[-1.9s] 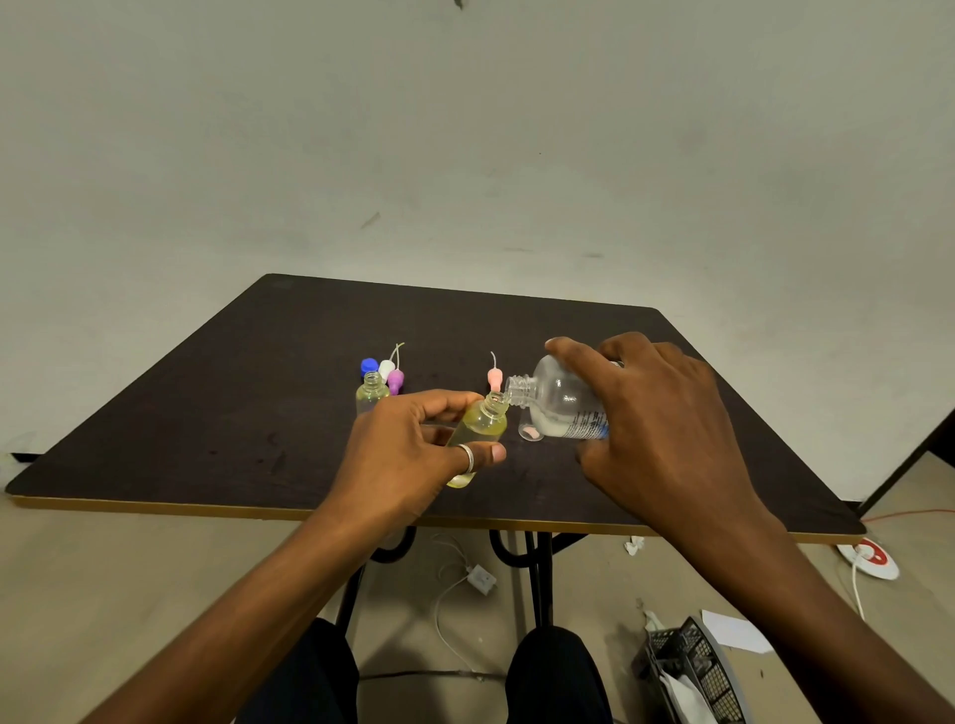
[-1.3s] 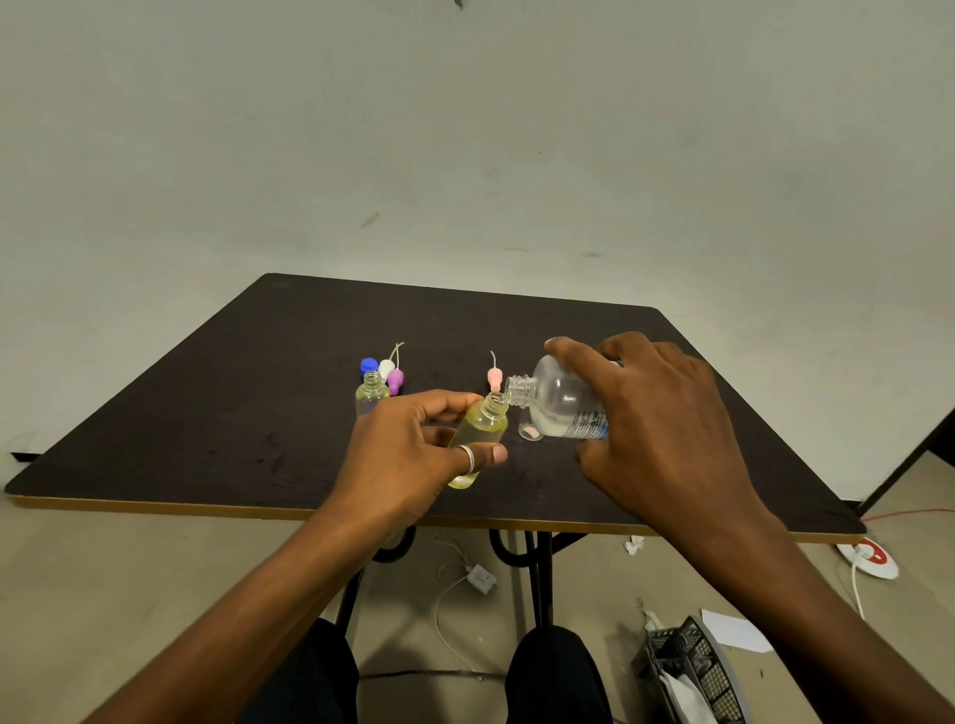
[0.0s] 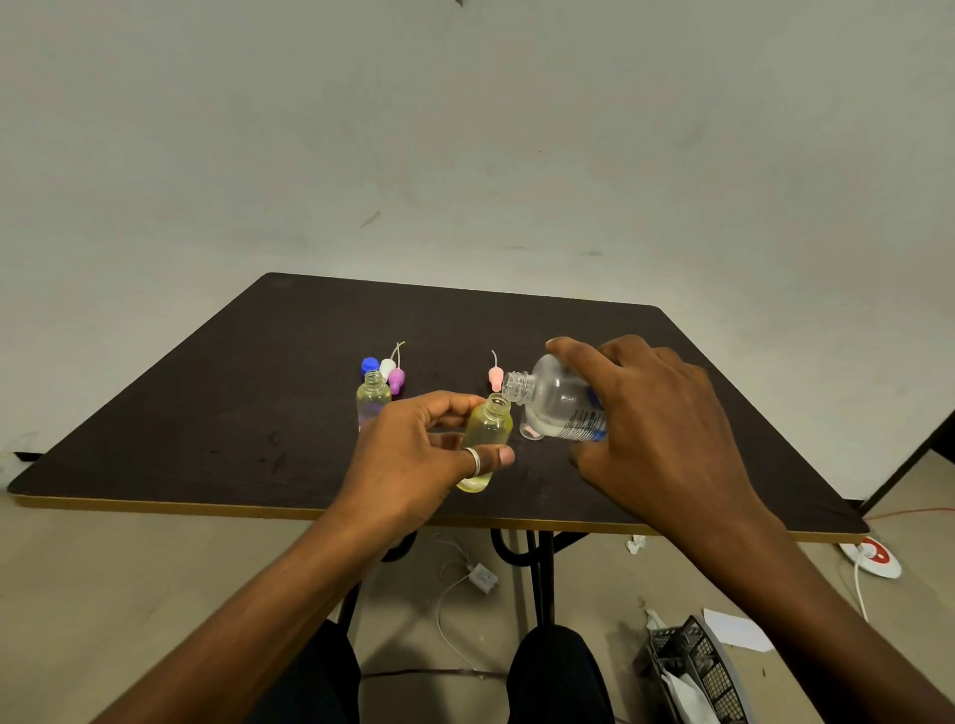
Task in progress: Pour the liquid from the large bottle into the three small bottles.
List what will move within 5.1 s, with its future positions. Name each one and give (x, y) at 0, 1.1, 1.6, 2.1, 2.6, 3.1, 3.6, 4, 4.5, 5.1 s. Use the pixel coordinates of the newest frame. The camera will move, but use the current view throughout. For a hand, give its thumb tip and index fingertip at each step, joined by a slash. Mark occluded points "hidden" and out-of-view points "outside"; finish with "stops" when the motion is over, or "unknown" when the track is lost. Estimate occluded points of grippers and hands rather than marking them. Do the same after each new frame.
large clear bottle with blue label: (580, 400) (617, 390) (620, 389) (612, 399) (623, 400) (634, 392) (580, 412) (566, 418) stops
small slim yellowish bottle: (485, 440) (460, 396) (455, 401) (460, 395) (466, 388) stops
small slim clear bottle: (533, 428) (533, 428) (533, 428) (533, 428) (533, 428) (589, 389) (556, 427) (539, 440) (523, 433) (527, 432)
left hand: (512, 458)/(500, 411) (476, 406)/(454, 380) (469, 411)/(445, 384) (518, 400)/(488, 349) (560, 422)/(530, 385) (550, 411)/(531, 386) (502, 437)/(478, 386) (493, 447)/(469, 391) (493, 451)/(459, 388) (496, 449)/(467, 385)
right hand: (566, 444)/(557, 335) (580, 406)/(612, 331) (585, 406)/(615, 330) (581, 412)/(608, 343) (591, 411)/(619, 347) (599, 402)/(630, 336) (546, 437)/(567, 348) (534, 450)/(554, 354) (532, 456)/(543, 355) (536, 449)/(549, 345)

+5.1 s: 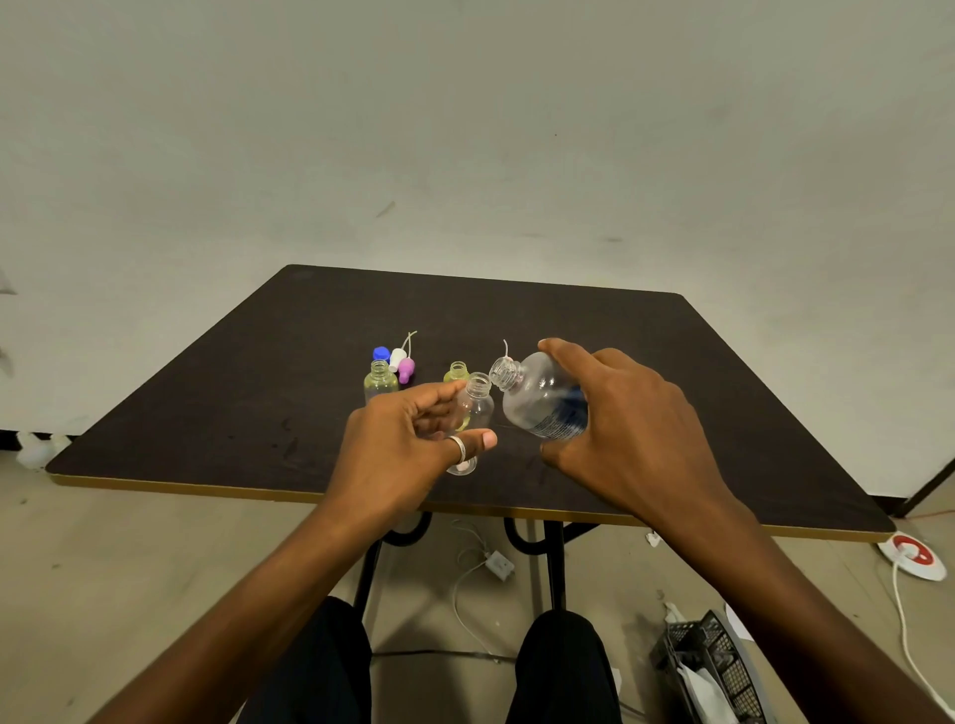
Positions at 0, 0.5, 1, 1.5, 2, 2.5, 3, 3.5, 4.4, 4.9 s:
large clear bottle with blue label: (558, 405) (562, 404) (563, 398) (568, 396) stops
right hand: (531, 439)/(546, 334) (545, 435)/(547, 328) (543, 436)/(547, 328) (549, 434)/(547, 324) (556, 432)/(547, 326) (558, 429)/(544, 324) (560, 432)/(542, 326) (561, 433)/(542, 329) (564, 440)/(546, 336) (565, 441)/(545, 338)

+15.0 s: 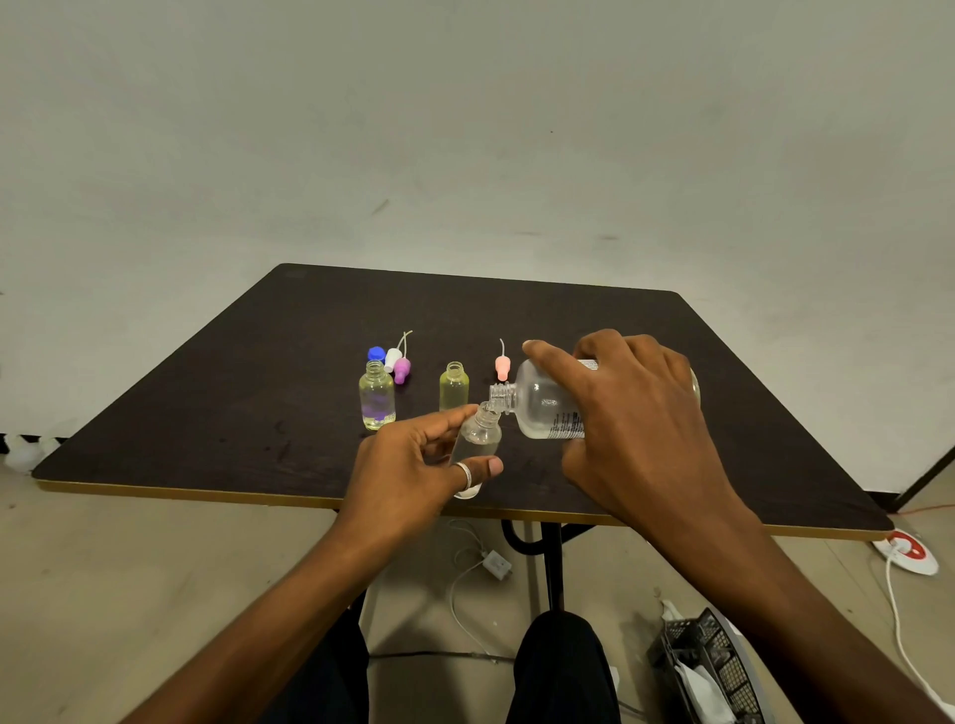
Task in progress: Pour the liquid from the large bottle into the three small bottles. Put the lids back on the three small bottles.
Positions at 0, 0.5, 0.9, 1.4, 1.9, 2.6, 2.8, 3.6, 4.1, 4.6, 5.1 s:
large clear bottle with blue label: (570, 399) (570, 399) (573, 398) (571, 400) (581, 387) (634, 371) (626, 378) stops
small slim clear bottle: (476, 448) (475, 447) (475, 447) (475, 446) (489, 409) (532, 384) (529, 387) (526, 394) (526, 394) (526, 394) hidden
left hand: (500, 467)/(481, 400) (498, 467)/(478, 401) (499, 467)/(478, 399) (497, 466)/(480, 400) (510, 428)/(496, 370) (549, 396)/(528, 364) (546, 397)/(528, 366) (549, 410)/(499, 363) (444, 386)/(416, 352) (409, 398)/(351, 355) (404, 405)/(361, 367)
right hand: (564, 447)/(542, 346) (559, 441)/(539, 338) (560, 442)/(543, 339) (558, 442)/(539, 336) (559, 430)/(576, 328) (601, 374)/(650, 335) (594, 380)/(644, 345) (601, 393)/(688, 362) (537, 302)/(559, 291) (393, 327)/(392, 313) (383, 374)/(395, 354)

